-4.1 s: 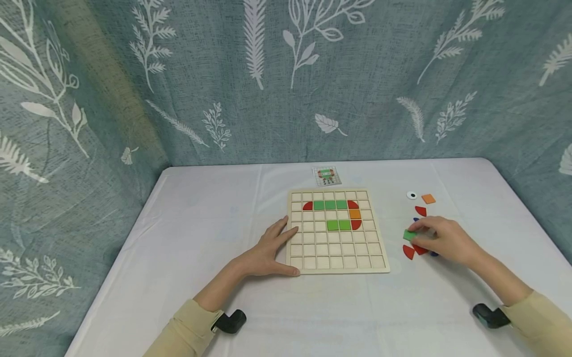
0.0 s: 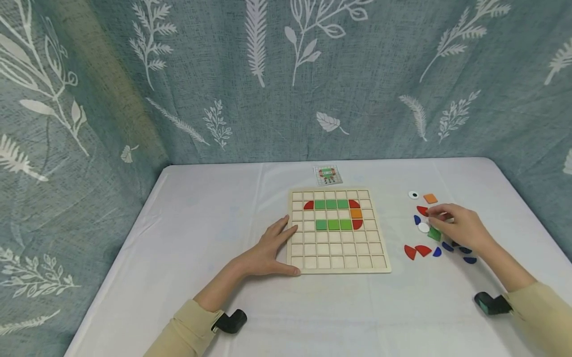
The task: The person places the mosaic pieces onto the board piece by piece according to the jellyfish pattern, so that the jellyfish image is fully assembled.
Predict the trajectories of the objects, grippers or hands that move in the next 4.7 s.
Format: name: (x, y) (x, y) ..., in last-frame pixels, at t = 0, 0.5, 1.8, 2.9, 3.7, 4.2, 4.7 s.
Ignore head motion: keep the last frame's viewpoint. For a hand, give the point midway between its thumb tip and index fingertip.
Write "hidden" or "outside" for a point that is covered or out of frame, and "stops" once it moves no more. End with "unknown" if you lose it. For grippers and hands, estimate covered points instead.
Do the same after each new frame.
red quarter-circle tile: (423, 210) (421, 211) (308, 224) stops
orange square tile: (430, 198) (430, 198) (430, 198) (430, 198) (427, 200) (402, 201) (335, 213)
right hand: (412, 216) (407, 212) (297, 227) (361, 209) (412, 198) (388, 200) (324, 212)

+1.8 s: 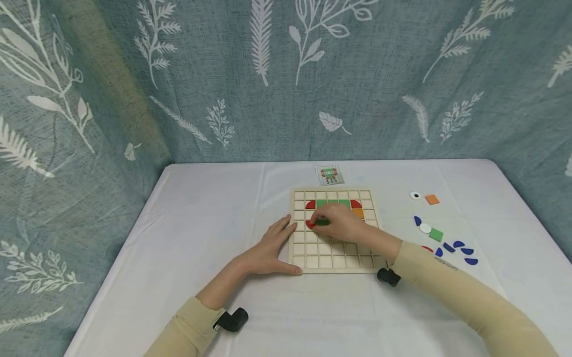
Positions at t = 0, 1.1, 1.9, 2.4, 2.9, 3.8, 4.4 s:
orange square tile: (433, 199) (433, 199) (429, 201) (404, 201) (337, 213) (311, 214) (311, 214)
right hand: (299, 227) (363, 209) (414, 198) (390, 200) (326, 211) (302, 214) (360, 203)

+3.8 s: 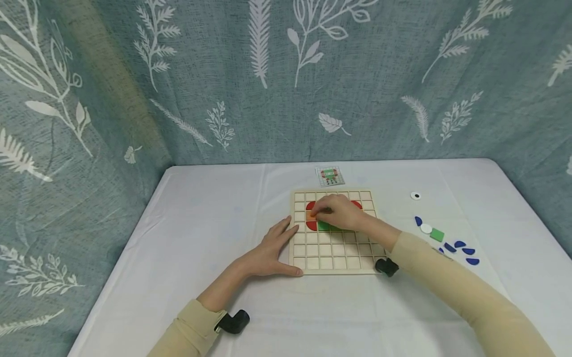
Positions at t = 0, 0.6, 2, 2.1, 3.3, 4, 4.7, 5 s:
white round eye tile: (426, 228) hidden (427, 219) (428, 219) (416, 214) (348, 214) stops
right hand: (302, 215) (360, 204) (412, 215) (414, 215) (398, 212) (334, 214) (334, 211) (356, 200)

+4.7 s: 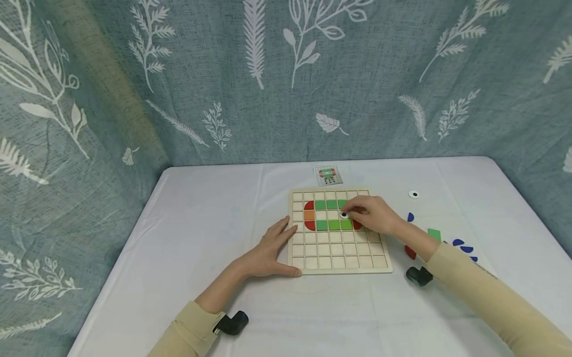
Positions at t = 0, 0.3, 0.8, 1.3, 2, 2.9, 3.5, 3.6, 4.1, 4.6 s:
white round eye tile: (414, 194) (414, 194) (414, 194) (411, 197) (395, 198) (329, 211) (319, 216) stops
right hand: (332, 211) (354, 200) (396, 195) (393, 196) (378, 197) (315, 210) (306, 216) (306, 216) (313, 212) (373, 210)

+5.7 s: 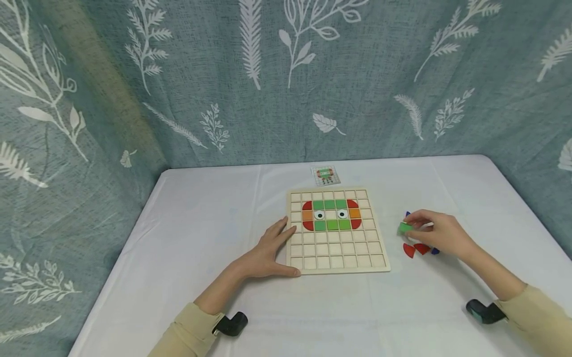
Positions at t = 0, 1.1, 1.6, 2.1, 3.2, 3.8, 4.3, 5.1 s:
green square tile: (406, 227) (332, 237) stops
red quarter-circle tile: (422, 248) (422, 248) (422, 248) (422, 248) (379, 234) (347, 234) stops
right hand: (390, 226) (321, 238) (345, 229) (390, 233) (363, 233) (332, 234) (332, 233) (390, 249)

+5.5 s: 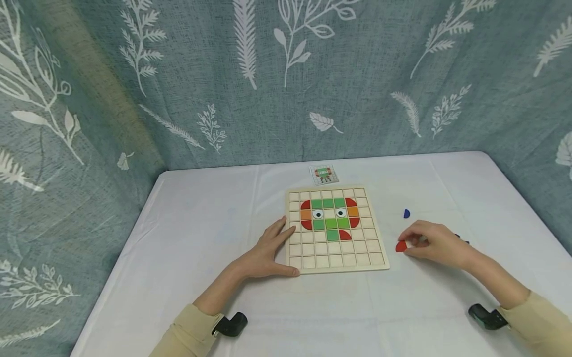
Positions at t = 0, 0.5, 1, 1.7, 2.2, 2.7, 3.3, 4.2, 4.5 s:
red quarter-circle tile: (401, 246) (393, 236) (350, 231) (320, 236) stops
blue semicircle tile: (407, 213) (407, 213) (407, 213) (407, 213) (407, 213) (407, 213) (405, 214) (402, 214) (395, 217)
right hand: (387, 245) (381, 237) (339, 231) (307, 236) (314, 231) (311, 236) (356, 210) (385, 215) (378, 218)

